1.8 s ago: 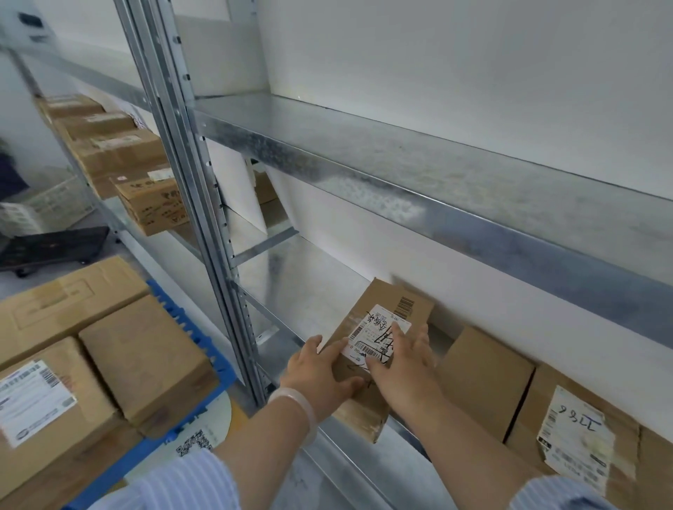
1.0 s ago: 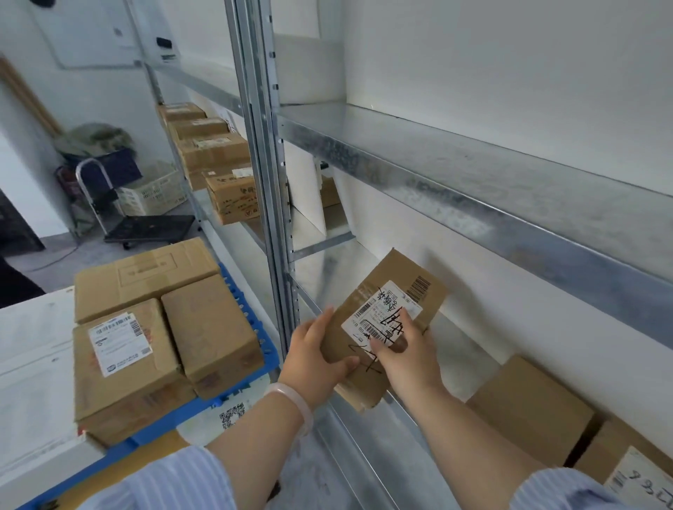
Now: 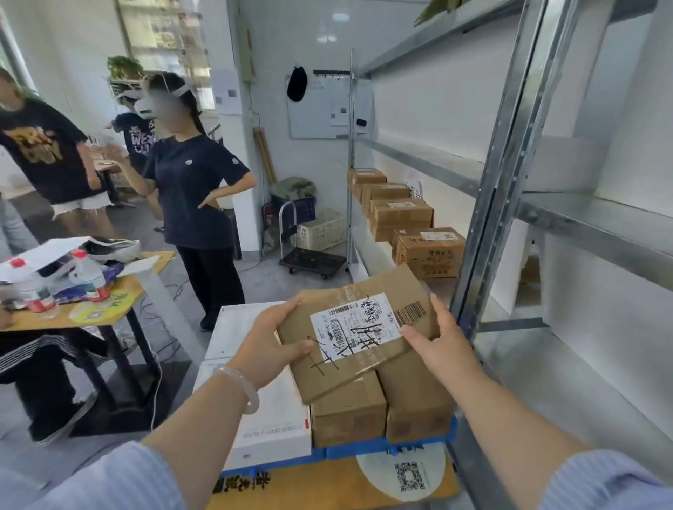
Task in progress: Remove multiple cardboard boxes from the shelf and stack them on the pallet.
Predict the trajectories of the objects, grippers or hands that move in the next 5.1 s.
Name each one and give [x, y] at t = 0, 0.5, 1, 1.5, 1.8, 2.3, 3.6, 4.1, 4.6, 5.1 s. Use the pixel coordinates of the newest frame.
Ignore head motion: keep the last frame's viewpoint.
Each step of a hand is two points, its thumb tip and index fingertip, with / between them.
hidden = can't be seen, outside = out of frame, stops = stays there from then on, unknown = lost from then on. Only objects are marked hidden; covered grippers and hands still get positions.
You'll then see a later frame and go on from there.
long cardboard box with scribbled label: [355, 329] [247, 309] [240, 302] [253, 303] stops
left hand: [311, 343]/[302, 297] [202, 307]/[195, 288] [215, 317]/[202, 288] [232, 311]/[221, 291] [234, 311]/[223, 291] [263, 312]/[252, 280] unknown
right hand: [401, 325]/[431, 292] [274, 320]/[317, 288] [271, 304]/[293, 283] [284, 307]/[299, 287] [284, 310]/[298, 285] [278, 317]/[296, 280] unknown

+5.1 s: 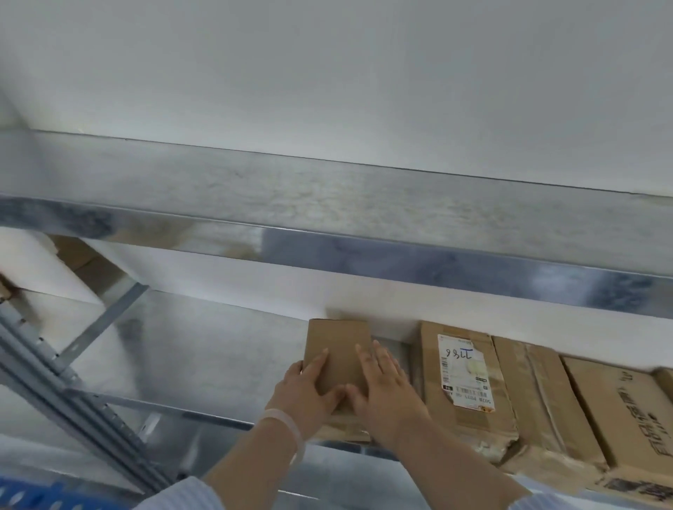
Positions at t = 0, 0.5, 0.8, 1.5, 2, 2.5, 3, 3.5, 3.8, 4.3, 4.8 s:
small plain cardboard box: [339, 368] [259, 377] [129, 454] outside outside outside outside outside stops
left hand: [343, 381]/[324, 346] [265, 395]/[235, 362] [141, 490]/[83, 458] outside outside outside outside outside [45, 490]/outside outside/[459, 458] [535, 495]/[501, 413]
right hand: [346, 380]/[360, 339] [273, 397]/[281, 343] [156, 478]/[156, 402] outside outside outside outside outside outside/[40, 439] outside/[525, 490] outside/[601, 447]

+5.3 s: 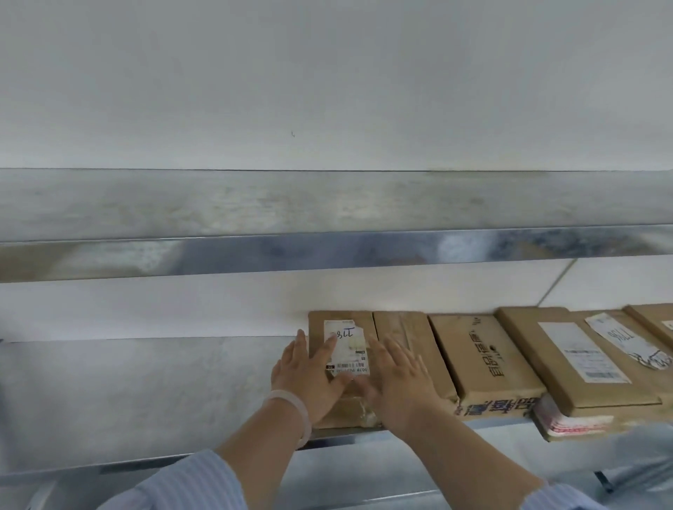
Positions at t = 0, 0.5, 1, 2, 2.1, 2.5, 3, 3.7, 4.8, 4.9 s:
small cardboard box with numbered label: [343, 363] [312, 360] [263, 367] outside outside outside outside outside outside outside
left hand: [348, 368]/[329, 331] [312, 371]/[299, 343] [266, 383]/[247, 355] outside unknown
right hand: [351, 370]/[372, 330] [310, 362]/[323, 326] [264, 375]/[265, 334] outside outside outside outside outside outside/[122, 420] [168, 502]/[188, 404]

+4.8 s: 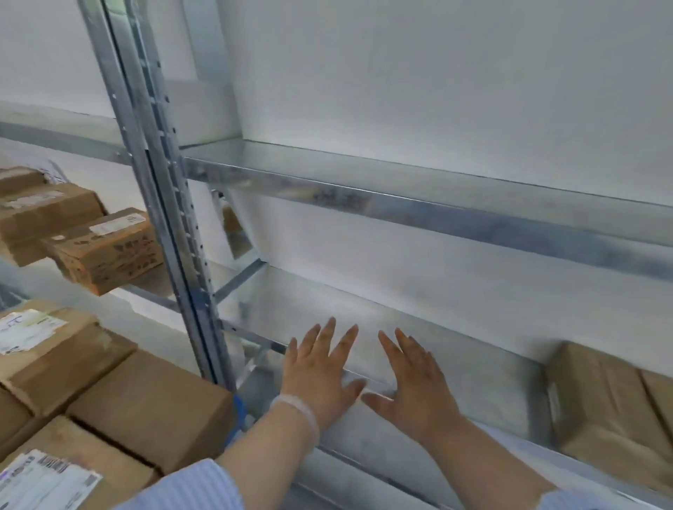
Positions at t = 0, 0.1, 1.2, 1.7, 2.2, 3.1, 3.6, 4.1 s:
narrow cardboard box with clear tape: [605, 415] [605, 415] [579, 400] [519, 391] [353, 392] [29, 486] [4, 487] [10, 483]
left hand: [366, 372]/[354, 318] [405, 378]/[393, 323] [613, 414]/[586, 377] [549, 412]/[525, 376] [381, 425]/[351, 388] outside outside [40, 472]/outside
right hand: [362, 387]/[383, 328] [402, 393]/[424, 337] [626, 415]/[620, 382] [559, 414]/[556, 378] [388, 420]/[379, 371] [65, 492]/[58, 441] [39, 483]/[31, 433] [90, 451]/[94, 394]

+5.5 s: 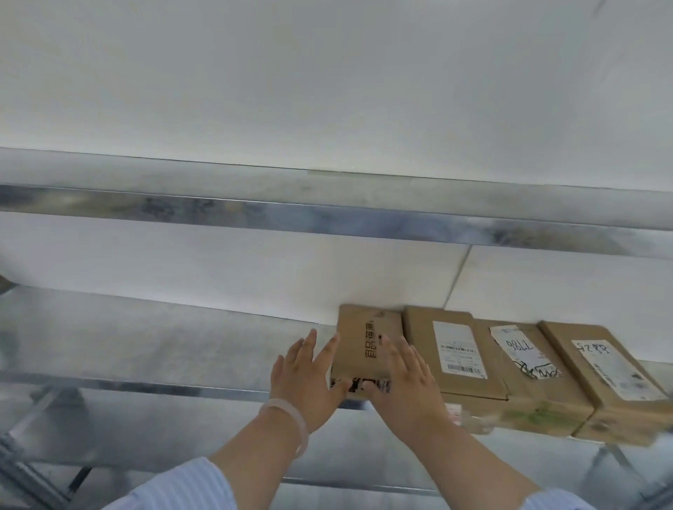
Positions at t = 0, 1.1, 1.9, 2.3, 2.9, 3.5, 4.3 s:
cardboard box with printed Chinese characters: [368, 347] [336, 340] [148, 392] outside outside hidden hidden
left hand: [348, 374]/[335, 330] [329, 349]/[325, 324] [152, 419]/[116, 379] outside outside unknown
right hand: [364, 375]/[387, 330] [347, 351]/[371, 326] [173, 406]/[190, 351] outside outside unknown

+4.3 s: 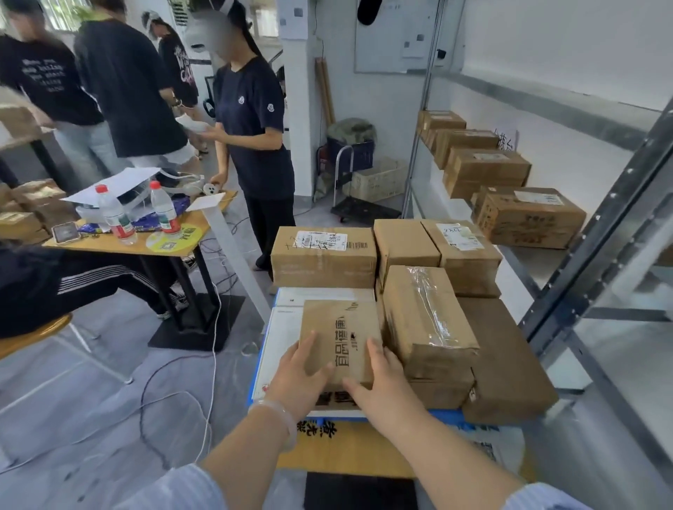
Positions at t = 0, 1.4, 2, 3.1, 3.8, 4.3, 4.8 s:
left hand: [329, 359]/[314, 327] [452, 447]/[456, 378] unknown
right hand: [343, 374]/[373, 331] [428, 477]/[462, 405] unknown

